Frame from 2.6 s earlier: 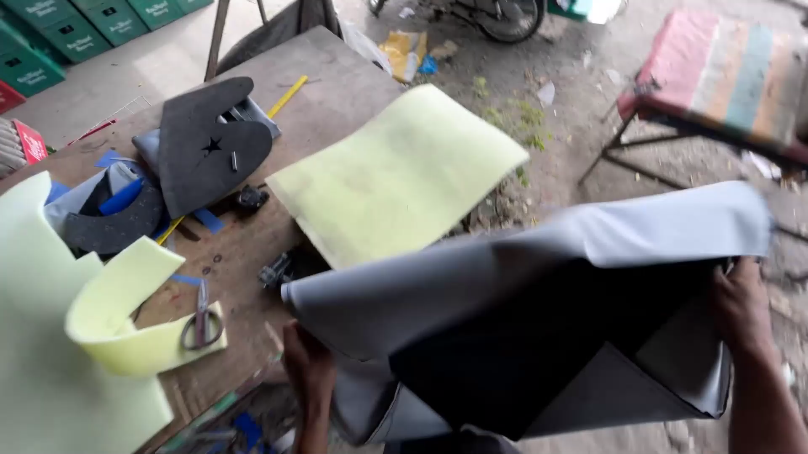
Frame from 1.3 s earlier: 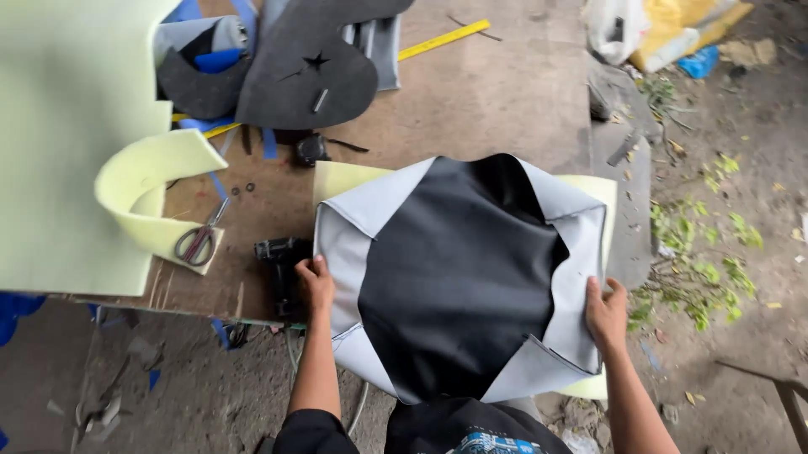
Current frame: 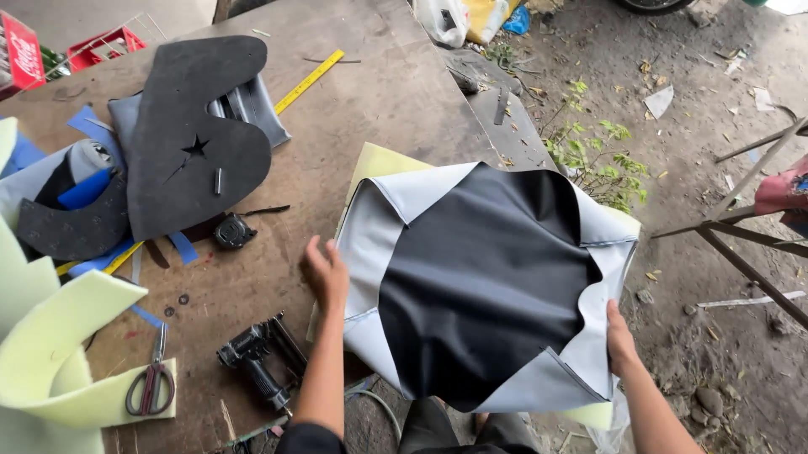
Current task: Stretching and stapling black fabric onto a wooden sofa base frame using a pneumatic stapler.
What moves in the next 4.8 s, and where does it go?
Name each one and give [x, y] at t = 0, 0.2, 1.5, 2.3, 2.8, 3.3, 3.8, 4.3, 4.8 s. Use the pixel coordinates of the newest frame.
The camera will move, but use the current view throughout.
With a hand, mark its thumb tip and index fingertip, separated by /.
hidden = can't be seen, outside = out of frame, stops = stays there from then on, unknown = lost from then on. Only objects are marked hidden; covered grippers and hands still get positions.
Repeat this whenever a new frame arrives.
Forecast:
black vinyl cover with grey backing: [486, 288] [480, 286] [483, 291] [472, 285] [503, 261] [520, 266] [492, 294] [559, 328] [546, 323]
rectangular yellow foam sheet: [385, 161] [385, 161] [385, 161] [385, 161] [385, 161] [385, 161] [385, 161] [614, 317] [617, 358]
left hand: [329, 245]/[316, 239] [362, 405]/[354, 405] [313, 252]/[314, 244] [343, 227]/[343, 233] [385, 191]/[380, 207] [401, 192]/[401, 197] [516, 207]/[514, 185] [618, 341]/[644, 309] [643, 338]/[647, 318]
right hand: [612, 300]/[603, 317] [612, 300]/[596, 311] [597, 310]/[612, 314] [596, 309]/[585, 314] unknown

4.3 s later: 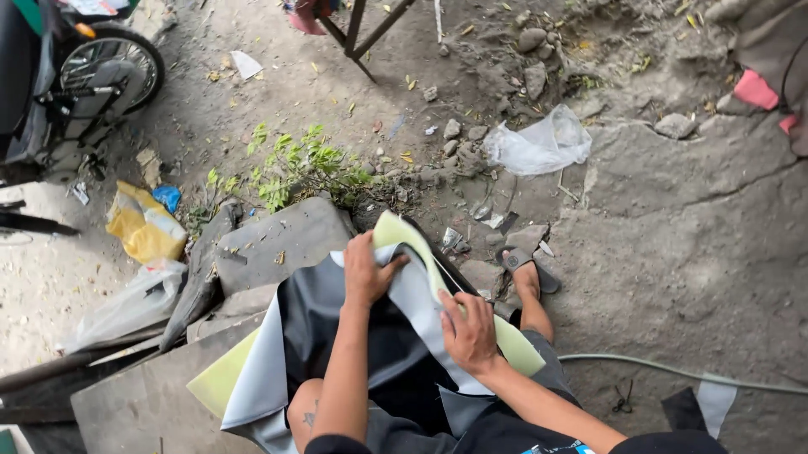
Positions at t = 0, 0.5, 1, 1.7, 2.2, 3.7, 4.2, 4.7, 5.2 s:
black vinyl cover with grey backing: [379, 347] [384, 339] [343, 341] [375, 316] [396, 309] [327, 312] [355, 321] [357, 314] [359, 310]
rectangular yellow foam sheet: [398, 233] [432, 247] [439, 254] [226, 370] [235, 376] [456, 344] [202, 383] [200, 394] [203, 395]
left hand: [408, 258]/[375, 232] [404, 234]/[390, 217] [408, 232]/[394, 235] [399, 206]/[399, 220] [424, 222]/[431, 223] [411, 317]/[407, 291] [478, 325]/[470, 305] [484, 339]/[483, 326] [440, 330]/[471, 318]
right hand: [443, 314]/[440, 291] [474, 314]/[480, 289] [394, 303]/[405, 264] [415, 216]/[431, 238] [419, 214]/[432, 235] [366, 215]/[369, 211] [497, 324]/[502, 321] [497, 335]/[514, 333] [441, 349]/[470, 326]

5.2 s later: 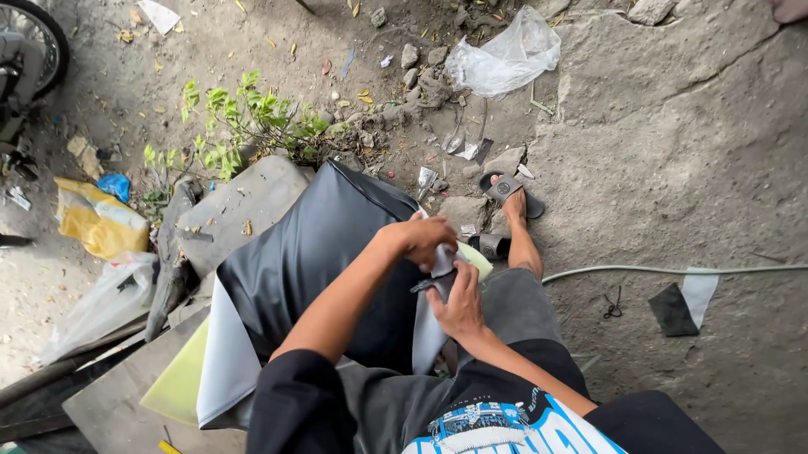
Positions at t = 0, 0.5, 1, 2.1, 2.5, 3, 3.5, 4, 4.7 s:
black vinyl cover with grey backing: [335, 265] [342, 267] [341, 279] [317, 299] [326, 321] [322, 323] [342, 339] [491, 416] [307, 342]
rectangular yellow foam sheet: [179, 378] [185, 378] [182, 389] [174, 387] [178, 402] [198, 391] [212, 372] outside [280, 149]
padded wooden sofa base frame: hidden hidden hidden hidden hidden hidden hidden [380, 323] [335, 109]
left hand: [424, 270]/[455, 254] [474, 246]/[469, 240] [472, 235]/[469, 238] [361, 304]/[338, 303] [347, 416]/[349, 444] [328, 428]/[352, 408] [332, 443]/[340, 422] [426, 434]/[431, 420] outside/[9, 326]
right hand: [428, 289]/[455, 261] [486, 270]/[483, 266] [488, 252]/[488, 265] [381, 287]/[349, 249] [303, 337]/[268, 299] [246, 355]/[226, 309] [279, 317]/[276, 299] [349, 337]/[326, 261] [432, 295]/[434, 257]

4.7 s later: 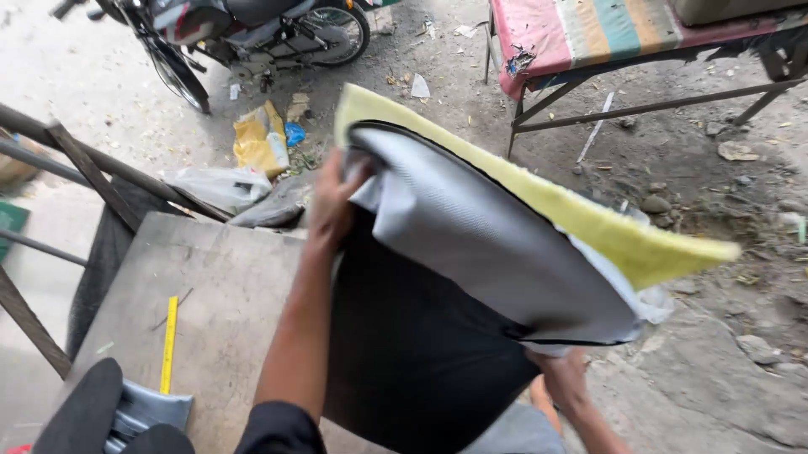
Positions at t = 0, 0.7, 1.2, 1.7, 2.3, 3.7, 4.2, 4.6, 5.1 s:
black vinyl cover with grey backing: [448, 309] [421, 356] [429, 350] [425, 337] [431, 340] [443, 306] [434, 320] [441, 324] [439, 328]
rectangular yellow foam sheet: [555, 202] [540, 368] [528, 309] [541, 408] [537, 406] [560, 388] [543, 402] [565, 399] [556, 402]
left hand: [376, 164]/[362, 157] [483, 274]/[469, 273] [487, 270]/[484, 259] [483, 290]/[489, 261] [492, 266]/[492, 271] [536, 336]/[537, 322] [530, 396]/[536, 389] [553, 388]/[551, 382] [523, 396]/[536, 396]
right hand: [523, 363]/[535, 343] [455, 427]/[460, 448] [501, 355]/[529, 365] [501, 286]/[506, 273] [518, 282]/[518, 297] [542, 386]/[542, 384] [545, 400]/[539, 406] [525, 409]/[535, 412] [533, 407]/[526, 410]

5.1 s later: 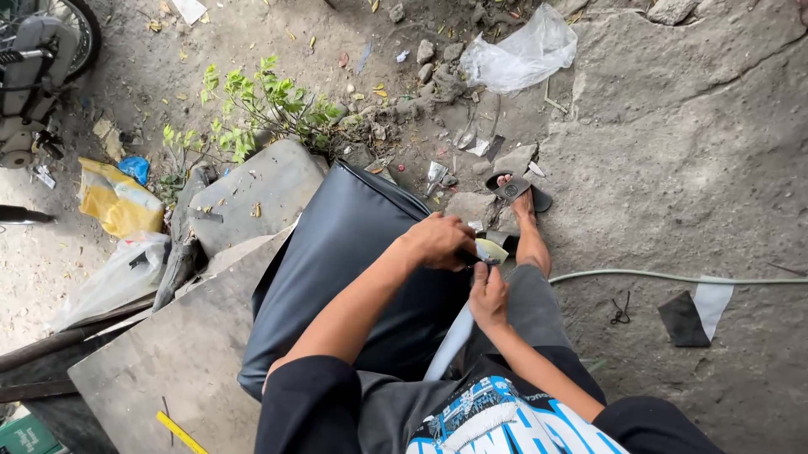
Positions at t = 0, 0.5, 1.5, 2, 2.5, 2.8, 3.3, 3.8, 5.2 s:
black vinyl cover with grey backing: [351, 271] [358, 279] [354, 277] [343, 282] [362, 294] [350, 300] [253, 351] [317, 342] [339, 341]
rectangular yellow foam sheet: [491, 250] hidden hidden hidden hidden hidden hidden hidden [337, 304]
padded wooden sofa base frame: hidden hidden hidden hidden hidden hidden [208, 404] [266, 383] [288, 383]
left hand: [460, 269]/[473, 256] [493, 231]/[488, 231] [502, 253]/[494, 256] [438, 258]/[445, 255] [273, 400]/[290, 397] [264, 414]/[288, 396] outside outside [430, 414]/[448, 399]
right hand: [482, 262]/[481, 266] [478, 237]/[477, 246] [535, 249]/[527, 259] [380, 193]/[404, 174] [383, 175]/[423, 177] [366, 168]/[402, 185] [92, 156]/[140, 161] [73, 187]/[117, 194] [391, 426]/[369, 429]

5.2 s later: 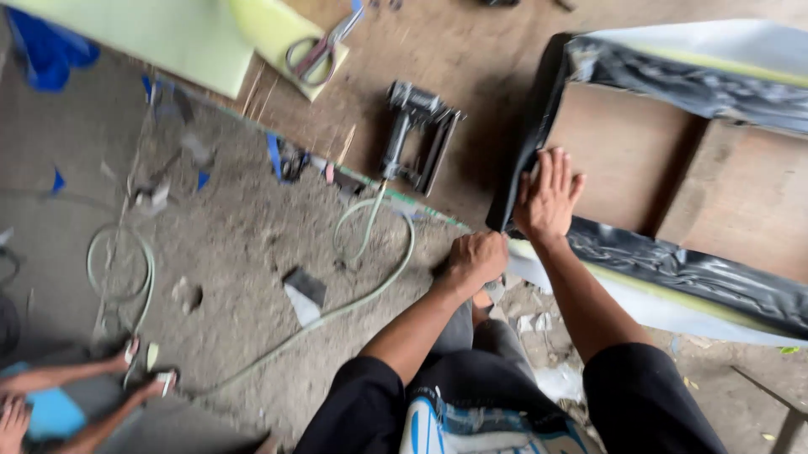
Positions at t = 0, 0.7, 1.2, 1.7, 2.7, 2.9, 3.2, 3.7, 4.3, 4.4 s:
black vinyl cover with grey backing: [669, 296] [665, 287] [658, 300] [663, 307] [650, 305] [659, 309] [672, 324] [690, 307] [682, 262] [689, 255]
rectangular yellow foam sheet: [675, 284] [675, 284] [666, 284] [674, 291] [675, 295] [688, 295] [693, 306] [699, 290] [631, 91] [657, 91]
padded wooden sofa base frame: [701, 183] [686, 161] [703, 179] [688, 185] [677, 185] [683, 183] [694, 204] [700, 195] [691, 184] [691, 179]
pneumatic stapler: [419, 130] [419, 130] [419, 130] [426, 184] [464, 219] [434, 189] [406, 141] [418, 144] stops
left hand: [505, 240]/[494, 255] [530, 252]/[525, 258] [426, 149]/[400, 129] [443, 197]/[430, 200] [456, 246]/[453, 241] [429, 210]/[427, 204] [424, 166]/[403, 134] [525, 96]/[527, 96] [507, 93]/[505, 100] [526, 94]/[525, 102]
right hand: [523, 175]/[542, 148] [526, 181]/[543, 173] [502, 221]/[532, 199] [507, 221]/[526, 197] [508, 226]/[531, 194] [507, 223]/[523, 198] [532, 232]/[531, 248] [562, 90]/[595, 88] [527, 110]/[571, 103] [538, 111]/[571, 104]

